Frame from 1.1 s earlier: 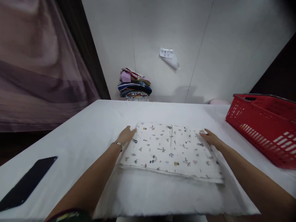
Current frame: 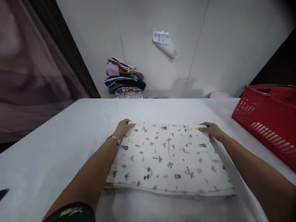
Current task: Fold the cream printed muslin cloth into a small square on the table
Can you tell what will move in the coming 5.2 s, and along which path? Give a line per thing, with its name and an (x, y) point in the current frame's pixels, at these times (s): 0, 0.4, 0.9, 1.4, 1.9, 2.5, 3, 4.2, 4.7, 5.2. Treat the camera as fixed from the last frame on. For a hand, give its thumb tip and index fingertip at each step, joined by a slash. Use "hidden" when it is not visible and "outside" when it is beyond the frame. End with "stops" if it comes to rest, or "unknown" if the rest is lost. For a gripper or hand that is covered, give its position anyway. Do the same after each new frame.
cream printed muslin cloth: (168, 155) (168, 155) (169, 156) (166, 158) (165, 157) (165, 155) (166, 155) (161, 155) (165, 152) (161, 150)
left hand: (135, 125)/(132, 123) (141, 127)/(137, 119) (147, 138)/(144, 129) (131, 146)/(129, 138) (121, 160)/(119, 158) (121, 156)/(119, 157) (120, 155)/(119, 157) (115, 155)/(114, 156) (119, 153)/(115, 155) (172, 165)/(166, 160)
right hand: (199, 130)/(199, 128) (187, 129)/(185, 120) (173, 142)/(171, 132) (170, 149)/(168, 137) (153, 151)/(154, 137) (127, 127)/(132, 130) (128, 132)/(132, 126) (156, 179)/(157, 161) (243, 190)/(234, 176) (240, 189)/(231, 181)

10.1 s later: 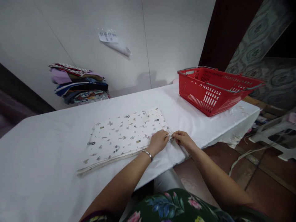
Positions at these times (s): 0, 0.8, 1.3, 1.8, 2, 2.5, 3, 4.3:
left hand: (168, 137)/(168, 138) (169, 137)/(168, 138) (170, 138)/(169, 139) (170, 140)/(170, 140) (167, 142)/(167, 142) (136, 141)/(132, 134) (134, 143)/(130, 135) (108, 129)/(103, 125)
right hand: (172, 135)/(173, 137) (173, 136)/(174, 134) (174, 137)/(175, 134) (173, 135)/(174, 135) (172, 136)/(174, 134) (172, 138)/(173, 138) (154, 139)/(155, 129) (148, 120)/(152, 113)

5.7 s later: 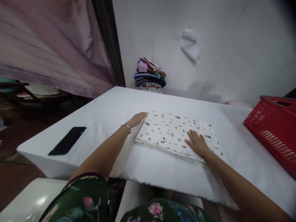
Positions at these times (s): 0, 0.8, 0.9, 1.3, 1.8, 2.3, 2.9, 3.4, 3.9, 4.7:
cream printed muslin cloth: hidden (181, 138) (180, 138) (180, 137) (180, 137) (177, 136) stops
right hand: (187, 141)/(188, 133) (170, 149)/(168, 149) (171, 149)/(168, 150) (170, 152)/(168, 150) (171, 152)/(168, 151) (170, 153)/(166, 152) (186, 154)/(182, 152) (205, 143)/(205, 137) unknown

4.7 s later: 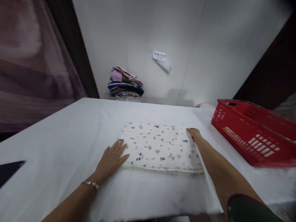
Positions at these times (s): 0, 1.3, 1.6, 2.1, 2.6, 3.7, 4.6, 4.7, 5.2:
left hand: (128, 154)/(127, 145) (133, 120)/(130, 120) (133, 121)/(129, 122) (138, 129)/(134, 124) (138, 129)/(134, 124) (149, 167)/(149, 166) (149, 170)/(148, 168) (150, 170)/(149, 167) (149, 164)/(149, 164)
right hand: (187, 129)/(189, 129) (185, 128)/(186, 131) (185, 128)/(186, 131) (178, 126)/(181, 123) (157, 132)/(158, 127) (173, 168)/(169, 166) (173, 173)/(171, 170) (172, 173)/(170, 169) (174, 169)/(170, 167)

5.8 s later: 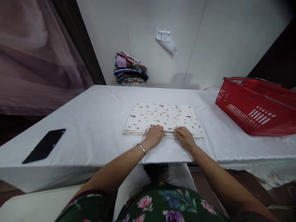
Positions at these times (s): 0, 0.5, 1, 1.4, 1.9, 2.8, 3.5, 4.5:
right hand: (176, 132)/(173, 131) (173, 134)/(171, 131) (175, 133)/(172, 130) (174, 132)/(171, 130) (172, 136)/(170, 131) (174, 134)/(171, 133) (191, 134)/(190, 134) (204, 138)/(199, 137)

